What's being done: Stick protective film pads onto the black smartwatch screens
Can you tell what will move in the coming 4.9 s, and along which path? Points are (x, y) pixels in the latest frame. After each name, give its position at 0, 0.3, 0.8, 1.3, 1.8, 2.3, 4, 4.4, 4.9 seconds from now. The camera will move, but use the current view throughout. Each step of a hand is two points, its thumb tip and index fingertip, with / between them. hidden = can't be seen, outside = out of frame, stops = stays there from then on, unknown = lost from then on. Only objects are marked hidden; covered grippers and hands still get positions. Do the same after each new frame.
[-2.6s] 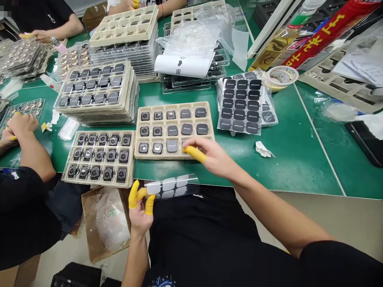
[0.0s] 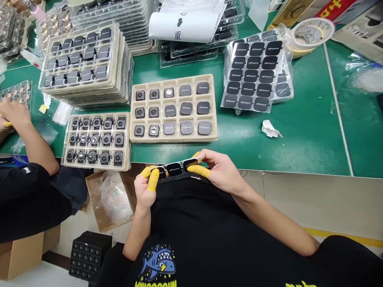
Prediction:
clear backing sheet with black film pads: (175, 170) (165, 165) (151, 170) (165, 158) (169, 165) (173, 158) (168, 150) (181, 149) (189, 158)
black smartwatch body: (169, 92) (169, 92) (168, 94) (176, 173) (174, 174) (176, 179) (170, 167) (180, 165) (185, 172)
small white wiping cloth: (271, 129) (271, 129) (271, 129) (271, 129) (271, 129) (271, 129) (271, 129) (266, 120) (186, 179)
black protective film pad: (190, 163) (177, 160) (161, 162) (171, 147) (177, 147) (182, 148) (180, 142) (193, 142) (202, 153)
left hand: (159, 172)/(160, 169) (154, 170)/(153, 165) (145, 182)/(152, 180) (173, 182)/(167, 165) (180, 182)/(177, 169) (186, 190)/(175, 166) (177, 177)/(168, 155) (186, 179)/(174, 157) (191, 197)/(187, 165)
right hand: (186, 167)/(193, 166) (182, 149)/(185, 146) (160, 94)/(164, 90) (172, 171)/(172, 163) (173, 169)/(171, 165) (174, 177)/(174, 174) (372, 56)/(378, 52) (271, 126)/(262, 125) (198, 183)/(183, 180)

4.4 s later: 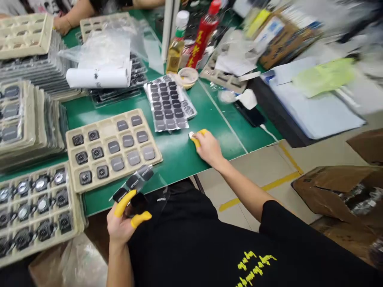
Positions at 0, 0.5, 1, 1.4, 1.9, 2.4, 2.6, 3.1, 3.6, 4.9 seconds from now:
clear backing sheet with black film pads: (136, 184) (143, 193) (141, 198) (137, 198) (139, 195) (138, 196) (137, 196) (133, 200) (137, 199) (134, 197)
black smartwatch body: (139, 203) (143, 210) (140, 216) (136, 215) (136, 216) (136, 214) (136, 214) (131, 220) (136, 222) (133, 216)
small white wiping cloth: (192, 136) (144, 219) (139, 225) (137, 224) (132, 221) (132, 225) (134, 228) (139, 214) (129, 222) (131, 225)
black protective film pad: (145, 173) (152, 184) (151, 190) (147, 189) (149, 188) (148, 188) (147, 188) (143, 190) (148, 190) (144, 189)
left hand: (148, 216)/(133, 194) (154, 237)/(143, 201) (151, 242)/(140, 205) (149, 238)/(134, 204) (148, 242)/(136, 204) (147, 236)/(135, 203) (148, 236)/(133, 205) (141, 254)/(126, 208) (150, 245)/(135, 208) (144, 239)/(130, 204)
right hand: (196, 140)/(192, 140) (155, 219)/(141, 223) (148, 223)/(138, 227) (145, 222)/(137, 225) (143, 221)/(133, 225) (141, 225)/(133, 227) (144, 223)/(135, 227) (152, 214)/(136, 222) (142, 222)/(127, 229) (141, 220)/(132, 224)

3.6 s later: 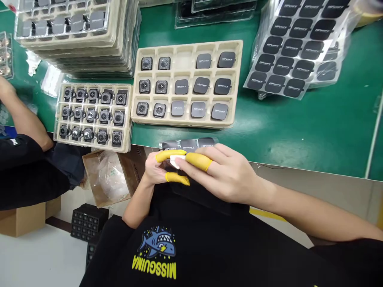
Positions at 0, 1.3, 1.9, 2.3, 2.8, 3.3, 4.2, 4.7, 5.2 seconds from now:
clear backing sheet with black film pads: (189, 146) (185, 143) (189, 155) (195, 154) (193, 144) (192, 146) (199, 162) (202, 167) (184, 141)
black smartwatch body: (179, 165) (177, 159) (174, 156) (180, 157) (189, 161) (191, 165) (185, 173) (188, 173) (176, 152)
small white wiping cloth: (177, 161) (182, 164) (286, 113) (292, 120) stops
black protective film pad: (206, 143) (201, 140) (195, 139) (203, 139) hidden hidden (213, 149) (215, 151) (222, 156)
left hand: (187, 189)/(182, 153) (182, 182)/(176, 148) (175, 176)/(169, 147) (180, 180)/(175, 146) (189, 187)/(186, 149) (191, 194)/(190, 152) (191, 197)/(185, 160) (192, 199)/(187, 159) (184, 170)/(177, 142)
right hand: (189, 168)/(174, 165) (194, 165)/(182, 164) (286, 120)/(284, 111) (291, 123)/(301, 111) (195, 171)/(194, 150) (197, 173)/(191, 153) (212, 147)/(208, 144) (215, 146)/(213, 149) (225, 157)/(230, 162)

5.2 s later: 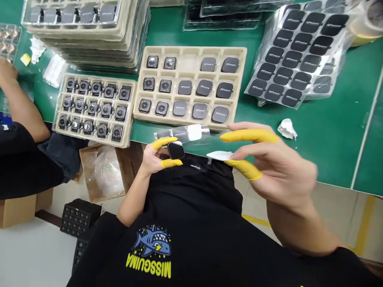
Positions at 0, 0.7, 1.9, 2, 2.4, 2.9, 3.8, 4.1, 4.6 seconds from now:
clear backing sheet with black film pads: (184, 140) (168, 139) (169, 139) (169, 138) (168, 138) (173, 136) (184, 170) (184, 170) (158, 147)
black smartwatch body: (175, 150) (178, 156) (179, 157) (179, 157) (178, 156) (178, 154) (172, 158) (171, 155) (190, 54)
black protective film pad: (220, 155) (178, 155) (182, 156) (182, 155) (180, 155) (178, 154) (172, 158) (171, 155) (190, 54)
left hand: (182, 169)/(177, 141) (182, 180)/(177, 144) (181, 182)/(178, 143) (182, 182)/(177, 144) (182, 182)/(177, 143) (181, 181)/(174, 143) (174, 177)/(170, 149) (174, 178)/(170, 147) (153, 167)/(155, 156)
right hand: (223, 157)/(228, 161) (176, 156)/(182, 158) (179, 157)/(183, 157) (179, 157)/(183, 157) (179, 155)/(181, 156) (176, 163)/(179, 147) (168, 148)/(174, 154) (160, 162)/(170, 154) (194, 54)/(193, 53)

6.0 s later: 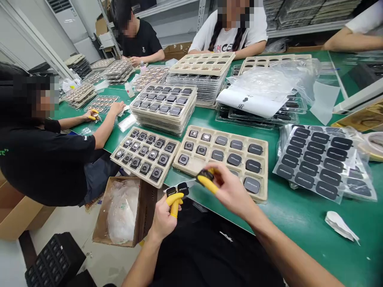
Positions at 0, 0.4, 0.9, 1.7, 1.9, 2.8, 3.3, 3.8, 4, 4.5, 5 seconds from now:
clear backing sheet with black film pads: (181, 190) (195, 194) (207, 192) (224, 197) (222, 195) (228, 192) (233, 193) (238, 194) (246, 198) (247, 206) (246, 212)
black smartwatch body: (205, 176) (207, 205) (213, 217) (227, 222) (227, 220) (227, 209) (231, 209) (236, 210) (242, 212) (237, 218) (235, 221)
small white wiping cloth: (340, 225) (340, 225) (340, 225) (340, 225) (340, 225) (340, 225) (340, 225) (342, 215) (300, 223) (237, 222) (235, 228)
left hand: (178, 203)/(184, 197) (202, 218)/(204, 205) (221, 241)/(212, 199) (232, 239)/(233, 207) (226, 230)/(226, 206) (228, 214)/(215, 200) unknown
right hand: (198, 177)/(200, 173) (199, 205)/(204, 199) (216, 211)/(210, 210) (228, 212)/(226, 214) (227, 211)/(224, 211) outside outside (352, 225)/(334, 217) (318, 231)/(302, 214) (254, 235)/(231, 223) (253, 244)/(229, 230)

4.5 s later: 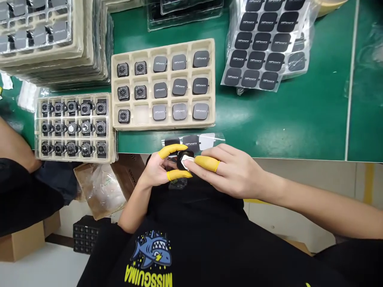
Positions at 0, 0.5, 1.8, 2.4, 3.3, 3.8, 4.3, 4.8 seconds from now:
clear backing sheet with black film pads: (191, 143) (191, 149) (186, 161) (182, 153) (185, 157) (186, 164) (180, 151) (179, 153)
black smartwatch body: (185, 159) (184, 164) (175, 165) (176, 166) (175, 170) (172, 166) (171, 171) (168, 168)
small white wiping cloth: (187, 162) (185, 169) (193, 153) (176, 171) (181, 175) (198, 149) (172, 165) (189, 165)
left hand: (191, 178)/(188, 149) (185, 179)/(186, 153) (176, 187)/(175, 151) (177, 187)/(178, 154) (175, 194)/(176, 157) (172, 188)/(172, 152) (173, 190)/(173, 156) (170, 190)/(169, 154)
right hand: (199, 169)/(179, 170) (198, 178)/(176, 179) (206, 163)/(187, 163) (190, 178)/(177, 179) (193, 185)/(185, 187) (209, 161)/(187, 164) (184, 174)/(171, 175) (202, 174)/(181, 176)

